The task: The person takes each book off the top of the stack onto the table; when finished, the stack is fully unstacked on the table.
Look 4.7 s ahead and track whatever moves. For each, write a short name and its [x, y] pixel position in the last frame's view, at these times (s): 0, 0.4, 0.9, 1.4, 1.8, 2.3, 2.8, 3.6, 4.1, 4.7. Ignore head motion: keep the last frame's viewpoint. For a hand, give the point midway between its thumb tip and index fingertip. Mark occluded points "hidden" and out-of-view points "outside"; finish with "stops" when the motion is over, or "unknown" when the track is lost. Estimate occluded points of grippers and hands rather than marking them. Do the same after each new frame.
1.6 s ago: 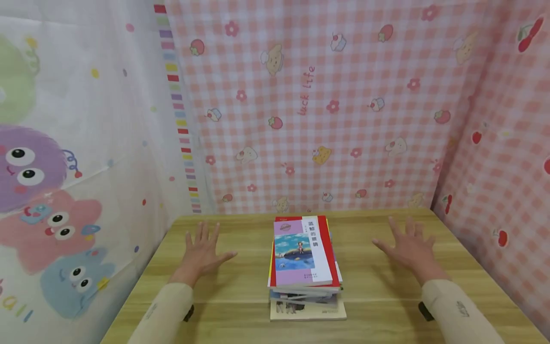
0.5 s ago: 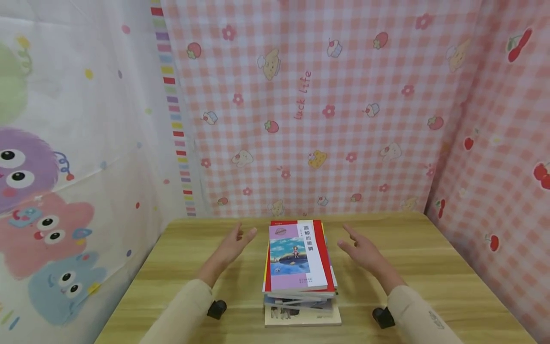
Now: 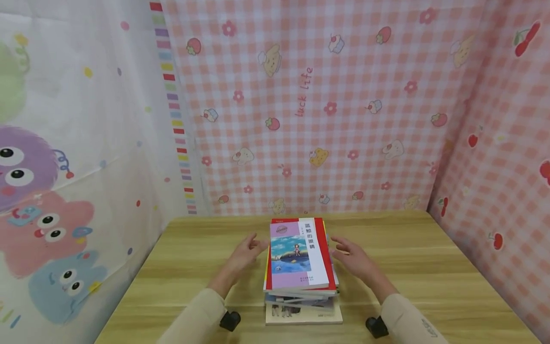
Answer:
lilac book with whale cover: [297, 252] [296, 252] [297, 253] [289, 252] [286, 252] [269, 252] [242, 223] [247, 234] stops
left hand: [261, 233] [272, 245] [277, 250] [271, 251] [268, 252] [252, 249] [224, 226] [232, 236] [236, 229] [255, 239]

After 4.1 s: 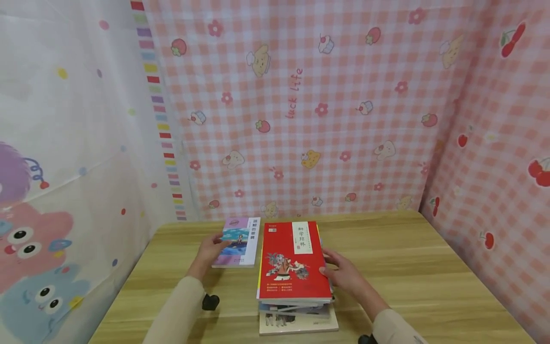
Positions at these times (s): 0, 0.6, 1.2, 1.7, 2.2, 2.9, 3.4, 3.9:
red book: [292, 259] [292, 259] [287, 260] [285, 261] [274, 265] [262, 257] [228, 240] [193, 237]
left hand: [227, 234] [247, 244] [263, 258] [259, 260] [248, 259] [237, 253] [202, 242] [170, 241]

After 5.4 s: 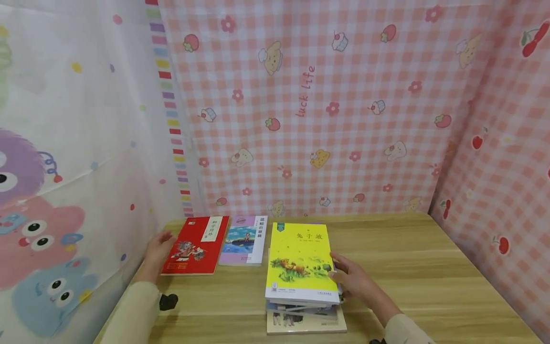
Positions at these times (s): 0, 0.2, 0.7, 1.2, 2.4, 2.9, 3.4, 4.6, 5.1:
yellow book: [301, 261] [301, 261] [301, 261] [301, 261] [298, 259] [295, 261] [284, 265] [229, 262] [231, 308]
left hand: [177, 232] [186, 229] [207, 231] [234, 235] [271, 257] [270, 258] [258, 259] [203, 258] [204, 304]

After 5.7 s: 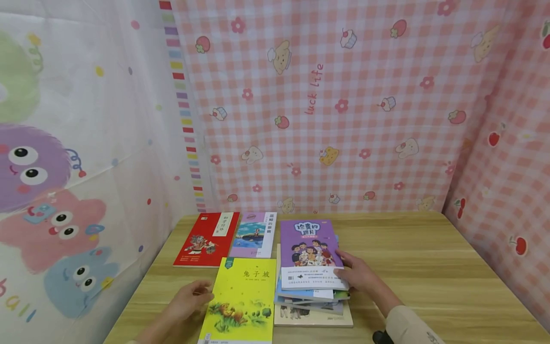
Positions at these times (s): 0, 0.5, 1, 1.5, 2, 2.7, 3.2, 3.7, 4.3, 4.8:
purple book with family cover: [310, 253] [310, 253] [310, 253] [310, 253] [310, 253] [310, 253] [310, 253] [310, 253] [299, 254] [285, 254]
left hand: [216, 285] [213, 265] [205, 257] [194, 260] [194, 255] [194, 262] [220, 244] [269, 240] [275, 244] [261, 242]

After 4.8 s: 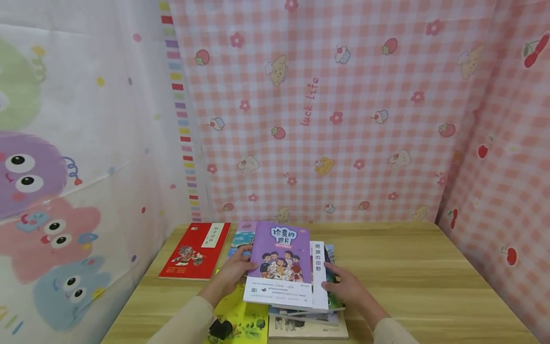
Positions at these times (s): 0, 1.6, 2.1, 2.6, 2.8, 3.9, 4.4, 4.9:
purple book with family cover: [280, 263] hidden hidden hidden [169, 316] stops
blue book with field cover: [317, 274] [317, 274] [317, 274] [317, 274] [317, 274] [301, 274] [307, 272] [317, 269]

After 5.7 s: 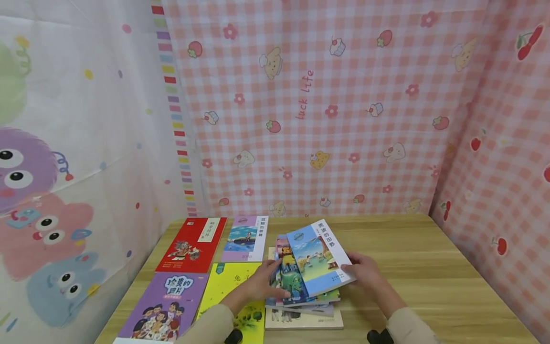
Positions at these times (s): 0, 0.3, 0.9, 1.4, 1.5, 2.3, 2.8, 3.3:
blue book with field cover: [320, 256] [337, 235] [362, 240] [355, 239] stops
dark green comic book: [294, 276] [294, 276] [294, 276] [294, 276] [294, 276] [294, 276] [303, 270] [298, 266]
right hand: [338, 255] [354, 239] [374, 240] [365, 233] [360, 234] [327, 266] stops

